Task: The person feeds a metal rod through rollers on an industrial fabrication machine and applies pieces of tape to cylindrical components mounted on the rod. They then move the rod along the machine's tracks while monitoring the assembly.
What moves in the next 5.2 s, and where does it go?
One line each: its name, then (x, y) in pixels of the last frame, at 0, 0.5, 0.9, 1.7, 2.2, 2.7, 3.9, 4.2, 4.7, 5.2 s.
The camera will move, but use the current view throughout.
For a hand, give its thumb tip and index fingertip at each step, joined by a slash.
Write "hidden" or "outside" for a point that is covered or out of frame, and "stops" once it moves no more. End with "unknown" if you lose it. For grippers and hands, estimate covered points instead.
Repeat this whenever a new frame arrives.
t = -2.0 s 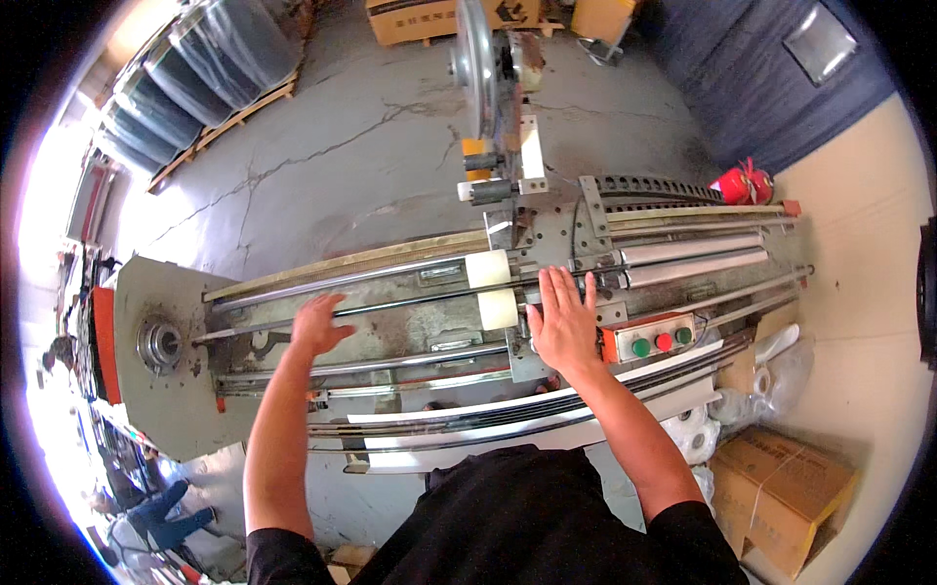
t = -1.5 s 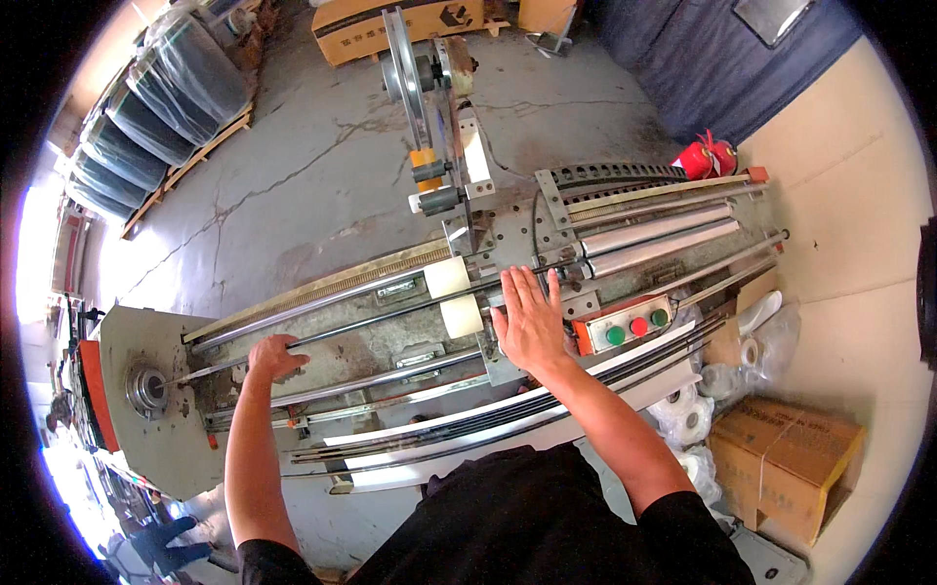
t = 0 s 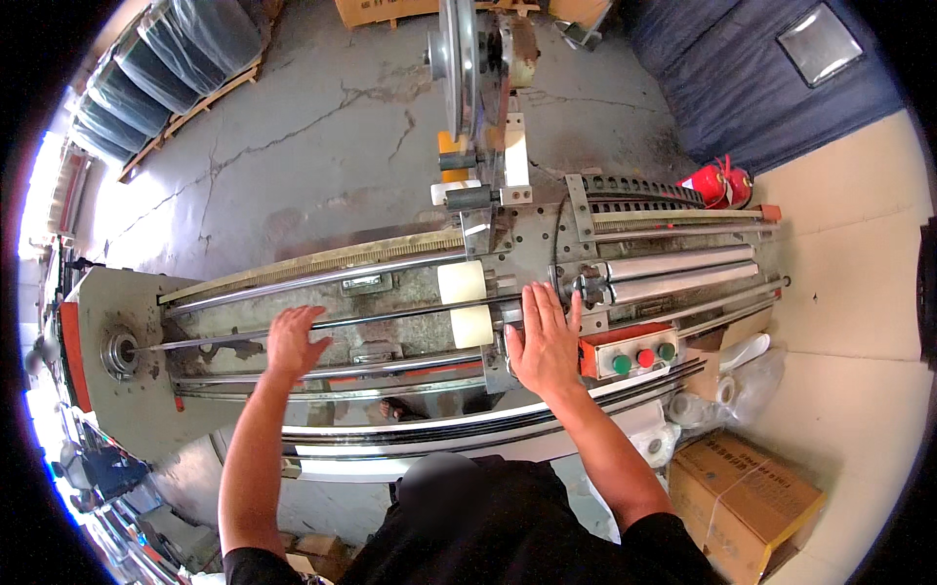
long thin dark metal rod: (378, 316) (364, 322) (359, 322) (340, 325) (329, 322) (338, 320) (338, 324) (334, 326) (324, 323) (325, 323)
small white piece of tape: (477, 228) (477, 228) (477, 237) (488, 270) (497, 297) hidden (538, 354) (535, 354) (536, 362) (545, 369)
left hand: (326, 342)/(320, 308) (271, 346)/(260, 321) (335, 343)/(324, 303) (449, 340)/(447, 284) (451, 340)/(449, 283) (448, 336)/(444, 284) (441, 318)/(429, 247) (440, 315)/(433, 244) (447, 309)/(438, 252) (460, 301)/(443, 253)
right hand: (511, 328)/(531, 289) (498, 250)/(505, 244) (466, 245)/(478, 244) (472, 233)/(477, 243) (502, 289)/(491, 299) (535, 382)/(533, 380) (530, 361)/(540, 351) (531, 361)/(539, 356) (537, 364)/(548, 364) (544, 383)/(560, 374)

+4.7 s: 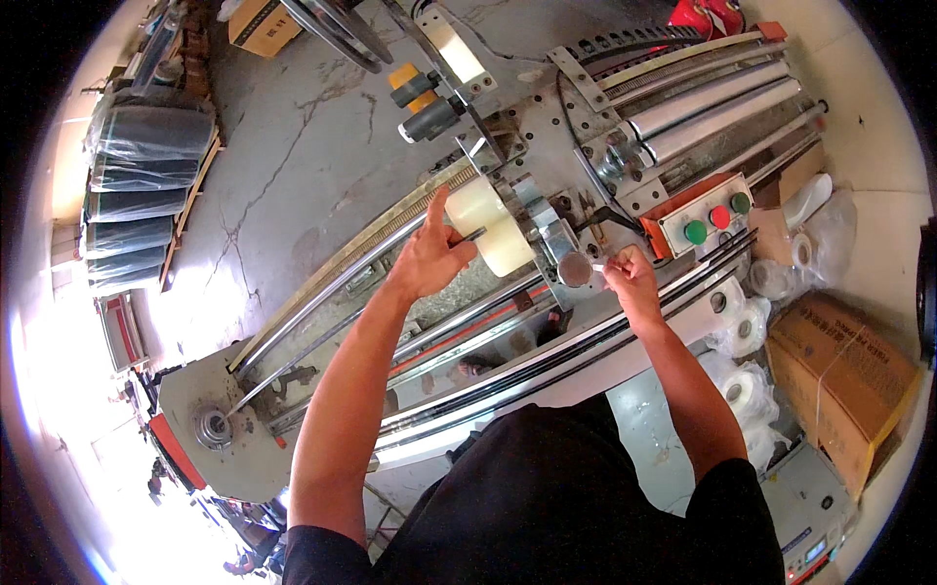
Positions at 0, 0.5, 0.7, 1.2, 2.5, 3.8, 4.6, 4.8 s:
small white piece of tape: (599, 268) (602, 273) (526, 278) (488, 252) (502, 257) hidden hidden hidden
left hand: (472, 247)/(440, 193) (481, 232)/(446, 191) (474, 237)/(455, 216) (479, 240)/(474, 228) (477, 239)/(459, 241) (483, 237)/(476, 237) (486, 248)/(477, 248) (491, 259)/(484, 253)
right hand: (602, 269)/(614, 265) (608, 290)/(624, 273) (527, 298)/(551, 279) (487, 266)/(512, 250) (511, 216)/(510, 232) (569, 380)/(547, 356) (579, 328)/(566, 309) (444, 331)/(433, 312)

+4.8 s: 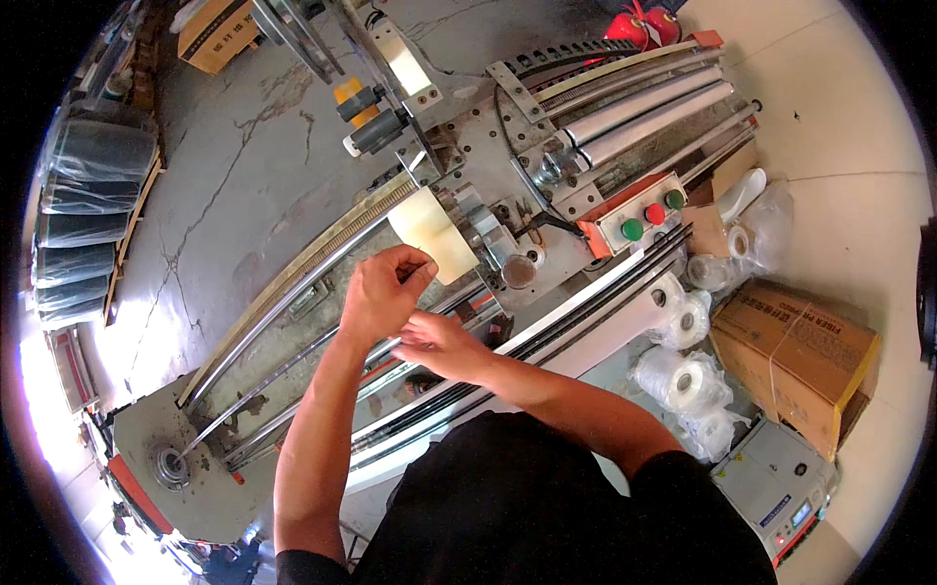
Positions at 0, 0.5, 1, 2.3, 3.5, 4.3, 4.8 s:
long thin dark metal rod: (306, 352) (311, 349) (357, 396) (452, 430) hidden hidden hidden
long thin dark metal rod: hidden hidden hidden hidden (509, 360) (539, 186) (527, 181)
left hand: (433, 270)/(426, 265) (211, 392)/(194, 417) (294, 428)/(304, 420) (349, 449)/(358, 451) (291, 476)/(304, 479) (288, 359)/(303, 358) (277, 341)/(270, 342)
right hand: (391, 346)/(379, 328) (358, 295)/(356, 301) (615, 224)/(599, 212) (563, 336)/(564, 318) (448, 424)/(439, 415) (532, 193)/(519, 183) (516, 195)/(504, 185)

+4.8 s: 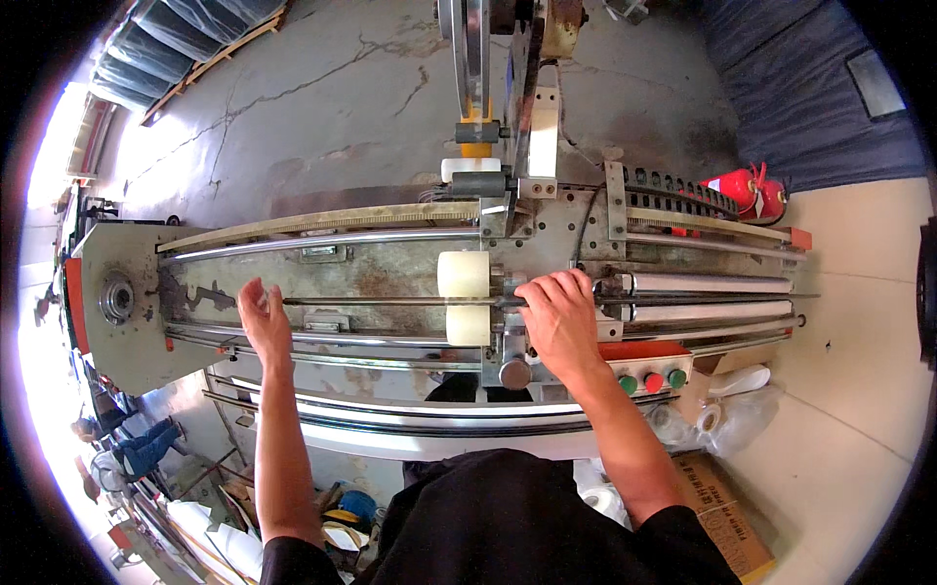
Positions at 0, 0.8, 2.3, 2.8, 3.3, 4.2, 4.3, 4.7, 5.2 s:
long thin dark metal rod: (545, 301) (559, 327) (545, 321) (548, 321) (549, 319) (553, 309) (552, 305) (564, 300) (586, 291)
left hand: (268, 281)/(263, 276) (437, 274)/(439, 273) (463, 343)/(450, 332) (460, 336)/(457, 317) (457, 337)/(446, 264) (421, 322)/(410, 316) (422, 314)/(411, 307) (448, 337)/(451, 283) (461, 342)/(465, 286)
right hand: (527, 305)/(523, 292) (526, 340)/(523, 321) (527, 332)/(526, 314) (527, 330)/(527, 312) (527, 328)/(523, 312) (529, 317)/(534, 301) (534, 314)/(538, 296) (546, 302)/(546, 297) (674, 397)/(706, 382)

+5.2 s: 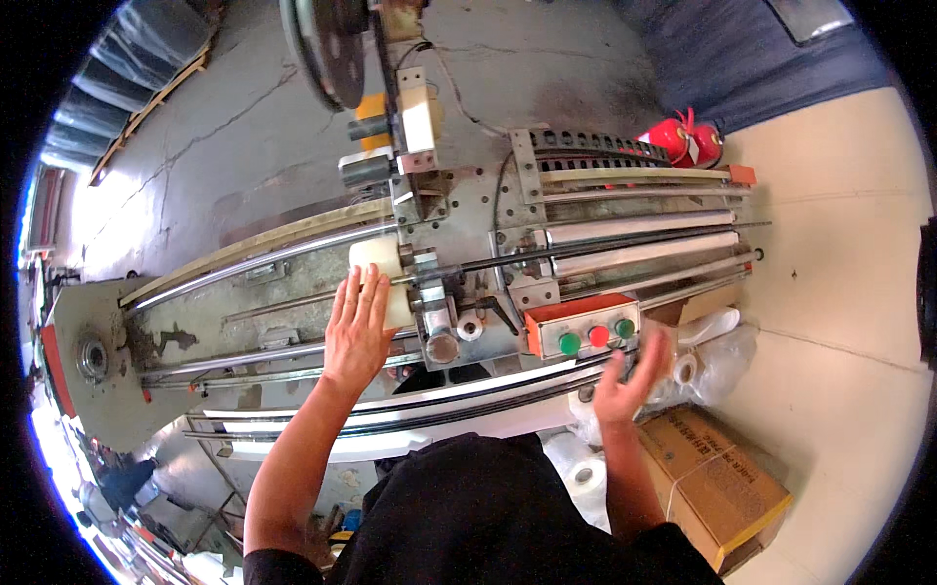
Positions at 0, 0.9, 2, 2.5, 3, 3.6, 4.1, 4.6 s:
long thin dark metal rod: (505, 260) (478, 262) (300, 293) (252, 297) (253, 301) (261, 288) (253, 291) (248, 292)
left hand: (394, 332)/(384, 277) (396, 326)/(385, 270) (282, 331)/(269, 292) (174, 357)/(158, 317) (169, 360)/(155, 322) (157, 337)/(146, 307) (151, 338)/(147, 317) (151, 337)/(148, 315)
right hand: (618, 349)/(648, 327) (486, 403)/(475, 383) (334, 441)/(323, 426) (260, 458)/(234, 443) (551, 223)/(584, 214) (584, 211)/(598, 202) (586, 217)/(601, 203) (572, 222)/(593, 201)

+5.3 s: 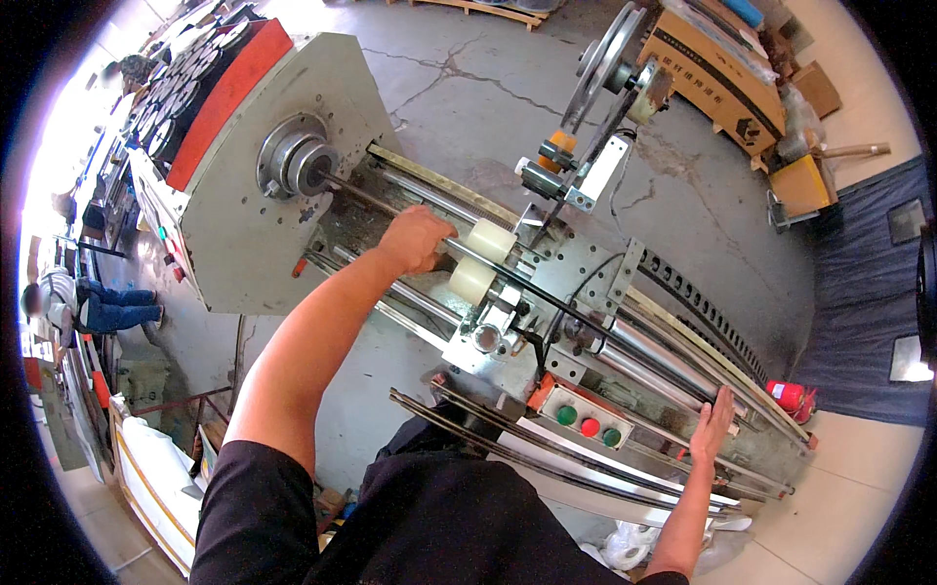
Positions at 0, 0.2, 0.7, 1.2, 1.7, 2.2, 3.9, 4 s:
long thin dark metal rod: (539, 294) (533, 290) (529, 287) (528, 286) (522, 287) (513, 282) (493, 268) (490, 267)
left hand: (434, 259)/(451, 237) (429, 256)/(447, 235) (389, 229)/(403, 209) (447, 267)/(459, 253) (373, 222)/(385, 204) (431, 265)/(442, 244) (396, 241)/(410, 217) (372, 226)/(382, 204)
right hand: (708, 404)/(725, 386) (688, 398)/(707, 377) (661, 385)/(683, 362) (613, 366)/(635, 340) (624, 370)/(647, 347) (597, 355)/(624, 337) (513, 308)/(548, 292) (510, 305)/(546, 290)

